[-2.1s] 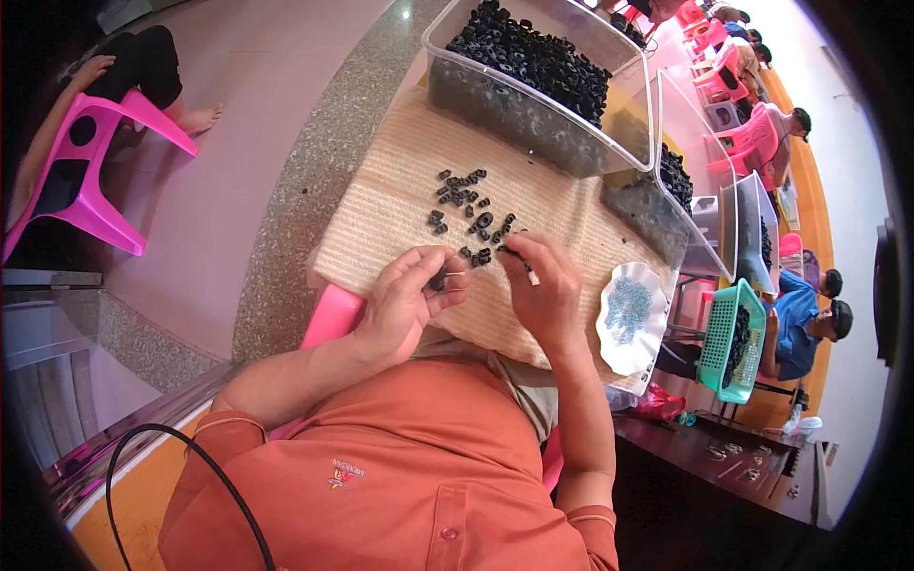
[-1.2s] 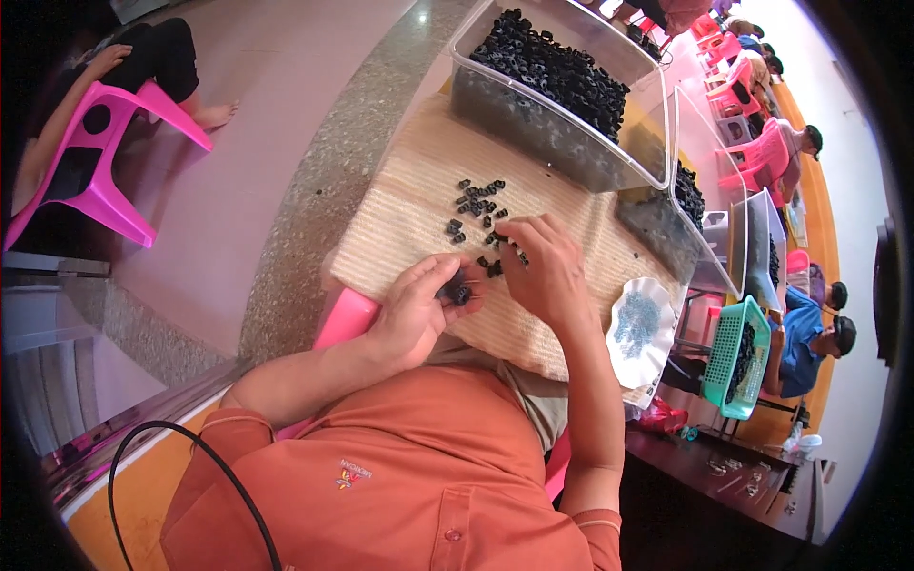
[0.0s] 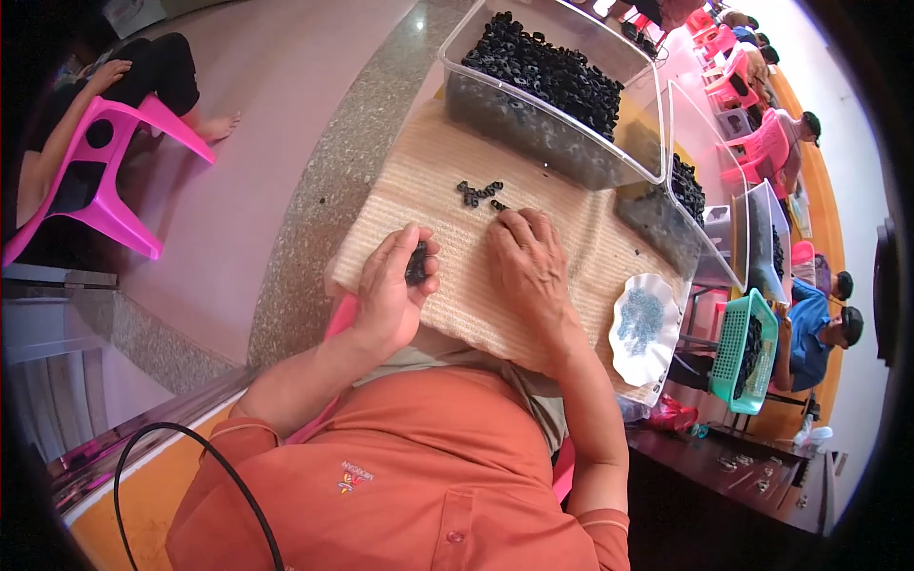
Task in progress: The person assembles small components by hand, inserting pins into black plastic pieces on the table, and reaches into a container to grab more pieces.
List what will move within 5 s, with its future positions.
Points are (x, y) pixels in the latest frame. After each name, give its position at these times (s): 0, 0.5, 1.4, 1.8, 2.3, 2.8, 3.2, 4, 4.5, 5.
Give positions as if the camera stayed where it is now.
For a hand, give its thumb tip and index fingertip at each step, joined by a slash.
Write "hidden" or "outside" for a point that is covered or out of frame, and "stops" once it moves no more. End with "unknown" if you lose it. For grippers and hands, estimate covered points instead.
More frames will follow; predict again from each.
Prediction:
handful of oval black plastic pieces: (417, 264) (421, 265) (417, 266) (418, 268) (416, 269) (409, 267) (392, 263) (471, 250) (519, 242) (528, 241)
pile of small black plastic pieces: (484, 197) hidden hidden hidden hidden (577, 264) stops
left hand: (407, 229)/(423, 234) (405, 229)/(420, 234) (403, 229)/(418, 234) (402, 230)/(416, 235) (401, 229)/(414, 234) (394, 227)/(407, 232) (379, 222)/(391, 225) (511, 252)/(519, 235) (499, 255)/(504, 230) (511, 248)/(511, 236)
right hand: (498, 246)/(499, 227) (482, 218)/(480, 205) (538, 248)/(542, 232) (519, 231)/(524, 214) (546, 252)/(551, 238) (540, 296)/(547, 283) (528, 323)/(533, 316) (523, 325)/(528, 314) (524, 324)/(529, 315) (530, 331)/(536, 323)

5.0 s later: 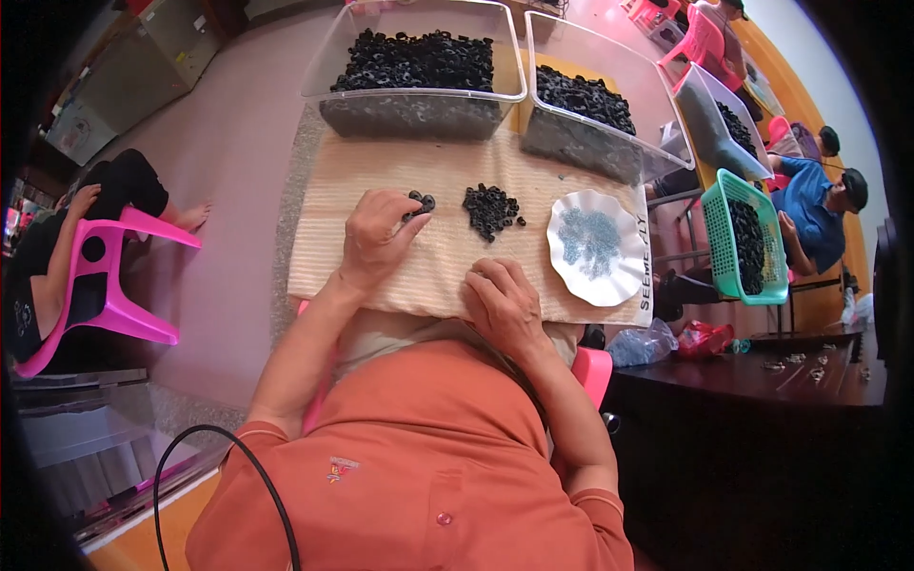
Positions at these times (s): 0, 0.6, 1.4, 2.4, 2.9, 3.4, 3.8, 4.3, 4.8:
oval black plastic piece: (408, 216) (441, 228) (438, 239) (440, 242) (441, 243) (443, 246) (441, 246) (444, 247) (457, 261)
left hand: (424, 218)/(417, 208) (436, 237)/(437, 227) (437, 245)/(438, 233) unknown
right hand: (473, 287)/(473, 278) (534, 239)/(535, 224) (585, 268)/(583, 252) (568, 272)/(572, 265) (559, 281)/(566, 273) (558, 280)/(564, 277) (564, 276)/(570, 272) (589, 264)/(592, 260) (594, 261)/(597, 255)

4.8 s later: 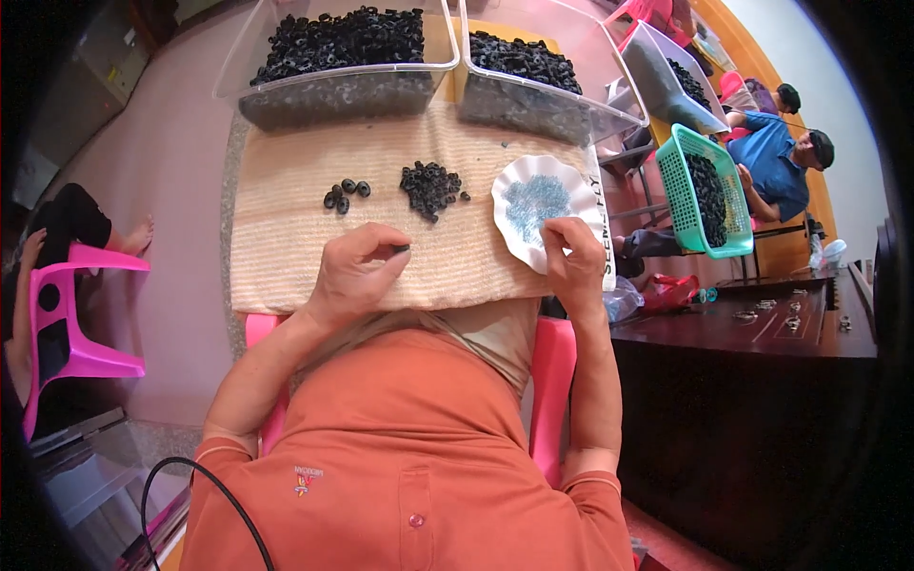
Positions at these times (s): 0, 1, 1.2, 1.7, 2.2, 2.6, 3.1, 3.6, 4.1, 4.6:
oval black plastic piece: (400, 248) hidden hidden hidden hidden (490, 250) (480, 262) (464, 262) stops
left hand: (403, 256)/(405, 241) (504, 250)/(497, 250) (511, 258)/(506, 256) (515, 249)/(503, 244) (511, 244)/(504, 241) (487, 249)/(486, 247) (476, 263)/(475, 260) (454, 256)/(459, 248) (455, 256)/(456, 253) (456, 261)/(451, 256)
right hand: (548, 230)/(551, 223) (509, 260)/(512, 252) (520, 260)/(519, 257) (529, 239)/(519, 249) (530, 254)/(528, 251) (547, 236)/(551, 219) (486, 276)/(484, 260) (479, 273)/(480, 267) (471, 274)/(474, 267) (470, 273)/(474, 255)

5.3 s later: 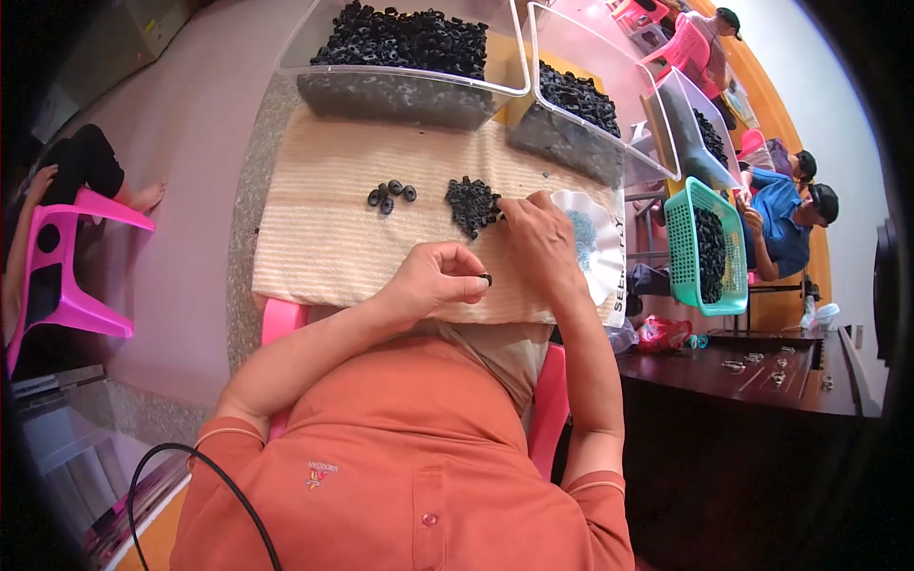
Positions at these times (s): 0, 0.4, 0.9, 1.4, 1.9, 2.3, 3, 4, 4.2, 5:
oval black plastic piece: (486, 278) (482, 272) (482, 270) (480, 272) (482, 281) (480, 279) (477, 278) (475, 271) (473, 273) (524, 165)
small black plastic piece: hidden (506, 219) (493, 270) (490, 272) (490, 283) (488, 280) (486, 278) (482, 271) hidden hidden
right hand: (511, 224)/(506, 203) (511, 231)/(510, 215) (490, 277)/(493, 266) (489, 281)/(494, 271) (488, 292)/(493, 285) (488, 289)/(493, 282) (486, 287)/(487, 278) (467, 284)/(486, 256) (465, 283)/(481, 261) (467, 287)/(480, 262)

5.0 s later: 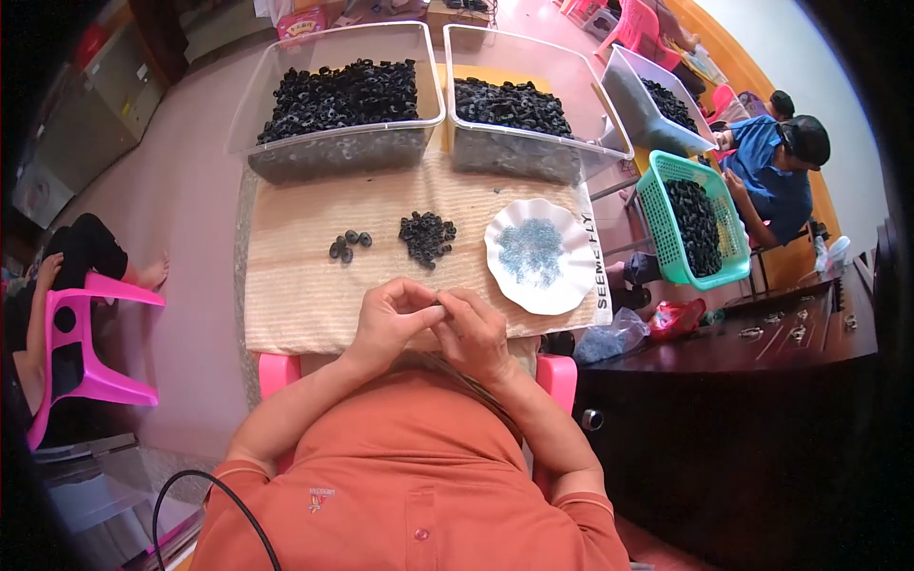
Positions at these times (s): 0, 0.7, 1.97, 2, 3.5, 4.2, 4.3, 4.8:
oval black plastic piece: (458, 190) (478, 82) hidden hidden hidden hidden hidden hidden
oval black plastic piece: hidden hidden (378, 244) (382, 247) (420, 301) (427, 302) (429, 305) (438, 313)
left hand: (439, 308)/(435, 299) (479, 93)/(479, 77) (378, 255)/(382, 240) (382, 257)/(387, 243) (429, 310)/(430, 298) (430, 310)/(431, 300) (430, 312)/(432, 302) (435, 322)/(435, 306)
right hand: (436, 317)/(441, 292) (434, 316)/(440, 299) (425, 325)/(425, 315) (425, 324)/(426, 315) (543, 278)/(537, 267) (505, 294)/(511, 288) (482, 305)/(486, 300) (450, 321)/(452, 314)

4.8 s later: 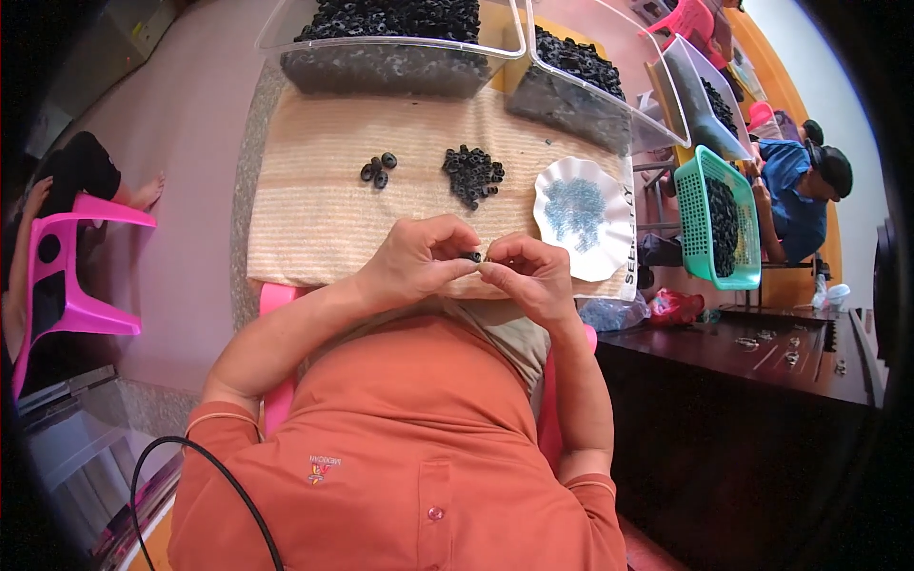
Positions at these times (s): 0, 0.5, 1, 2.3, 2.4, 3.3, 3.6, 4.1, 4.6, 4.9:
oval black plastic piece: (473, 257) (469, 250) (464, 237) stops
small black plastic piece: hidden hidden (478, 203) (486, 229) stops
left hand: (469, 266)/(470, 249) (466, 258)/(469, 244) (461, 248)/(460, 236) stops
right hand: (484, 267)/(487, 261) (480, 258)/(478, 245) (469, 210)/(479, 197) (480, 238)/(482, 223) (480, 239)/(482, 224) (483, 237)/(485, 223) (489, 233)/(488, 225) (487, 232)/(484, 221) (481, 238)/(483, 227) (479, 238)/(481, 225)

